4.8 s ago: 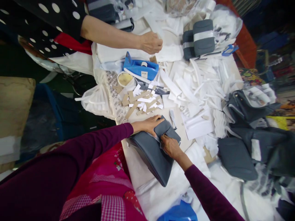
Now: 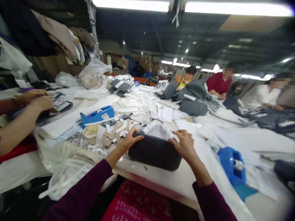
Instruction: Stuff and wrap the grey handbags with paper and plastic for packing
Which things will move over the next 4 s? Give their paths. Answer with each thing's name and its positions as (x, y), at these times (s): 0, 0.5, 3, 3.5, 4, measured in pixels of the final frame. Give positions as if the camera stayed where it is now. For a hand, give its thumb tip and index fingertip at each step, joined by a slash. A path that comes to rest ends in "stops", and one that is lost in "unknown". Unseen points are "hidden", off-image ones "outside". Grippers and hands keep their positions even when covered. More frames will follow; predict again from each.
grey handbag with wrapped handles: (155, 147) (155, 145) (143, 142) (146, 142) (148, 144)
left hand: (144, 135)/(139, 133) (140, 140)/(134, 132) (131, 139)/(130, 133) (130, 132)/(135, 130) (134, 136)/(139, 134)
right hand: (169, 135)/(170, 132) (153, 134)/(145, 138) (145, 142)/(144, 139) (146, 142)/(143, 138) unknown

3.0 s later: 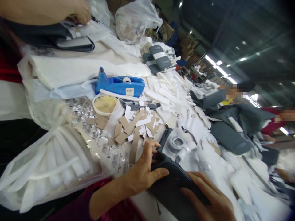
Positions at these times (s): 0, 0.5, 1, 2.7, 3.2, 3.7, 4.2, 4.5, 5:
grey handbag with wrapped handles: (177, 178) (185, 182) (179, 179) (206, 191) (206, 205) (196, 194) (187, 189) (188, 190) (183, 186)
left hand: (168, 171)/(163, 151) (168, 152)/(171, 149) (164, 154)/(173, 156) (177, 158)/(172, 155) (185, 174)/(174, 163) (183, 164)/(175, 155) (179, 160)/(174, 155) (179, 160)/(179, 156) (186, 156)/(185, 149)
right hand: (186, 187)/(182, 176) (191, 192)/(187, 180) unknown

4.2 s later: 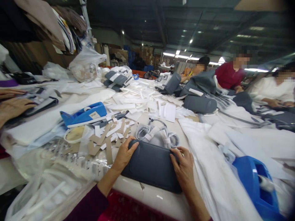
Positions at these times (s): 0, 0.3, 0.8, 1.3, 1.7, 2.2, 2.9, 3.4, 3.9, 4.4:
left hand: (137, 142)/(137, 142) (137, 143)/(138, 139) (148, 137)/(145, 133) (148, 133)/(145, 134) (146, 130)/(145, 129) (154, 131)/(160, 129) (158, 139)/(159, 132) (160, 141)/(159, 133) (160, 140)/(159, 132) (158, 137)/(160, 131)
right hand: (173, 155)/(170, 150) (156, 152)/(149, 147) (153, 151)/(150, 144) (149, 151)/(150, 142) (149, 151)/(151, 142) (151, 150)/(151, 144) (162, 139)/(167, 128) (167, 135)/(169, 130) (169, 135)/(167, 133) (160, 139)/(161, 130)

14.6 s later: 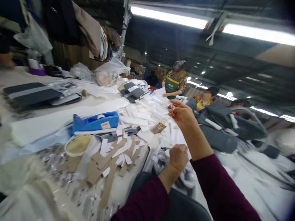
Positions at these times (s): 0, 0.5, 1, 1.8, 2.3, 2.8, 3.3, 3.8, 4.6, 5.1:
brown hang tag with string: (159, 128) (203, 149) (206, 153) (206, 147) (214, 200) (214, 200) (214, 200) (204, 196) (223, 181) (230, 179)
bunch of brown and white hang tags: (156, 130) (184, 144) (184, 146) (236, 136) (255, 141) (233, 130) (175, 134) (122, 139) stops
right hand: (172, 109)/(173, 103) (232, 143)/(229, 141) (214, 158)/(212, 157) (243, 141)/(240, 142) (271, 140)/(271, 143) (245, 133)/(247, 135) (182, 115)/(181, 111) (207, 179)/(204, 178) (202, 152)/(203, 151) (206, 157)/(206, 154)

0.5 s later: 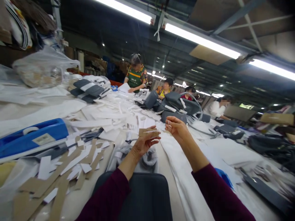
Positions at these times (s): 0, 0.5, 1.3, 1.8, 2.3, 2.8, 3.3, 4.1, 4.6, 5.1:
brown hang tag with string: (152, 132) (156, 134) (157, 130) (164, 168) (164, 168) (164, 168) (164, 168) (166, 152) (170, 148) (173, 144)
bunch of brown and white hang tags: (144, 133) (146, 134) (175, 115) (184, 115) (172, 111) (130, 127) (66, 151) stops
left hand: (153, 134)/(156, 127) (156, 133)/(158, 131) (154, 132)/(156, 134) (151, 132)/(152, 132) (152, 136)/(152, 134) (152, 137)/(152, 136) (151, 137)/(153, 134) (159, 136)/(156, 134) (158, 136)/(153, 136) (161, 139)/(162, 136)
right hand: (168, 121)/(168, 120) (162, 136)/(161, 136) (174, 117)/(174, 119) (189, 112)/(190, 114) (175, 111)/(177, 112) (123, 108)/(122, 104) (166, 154)/(164, 154) (155, 135)/(156, 134) (158, 137)/(158, 135) (167, 133)/(167, 133)

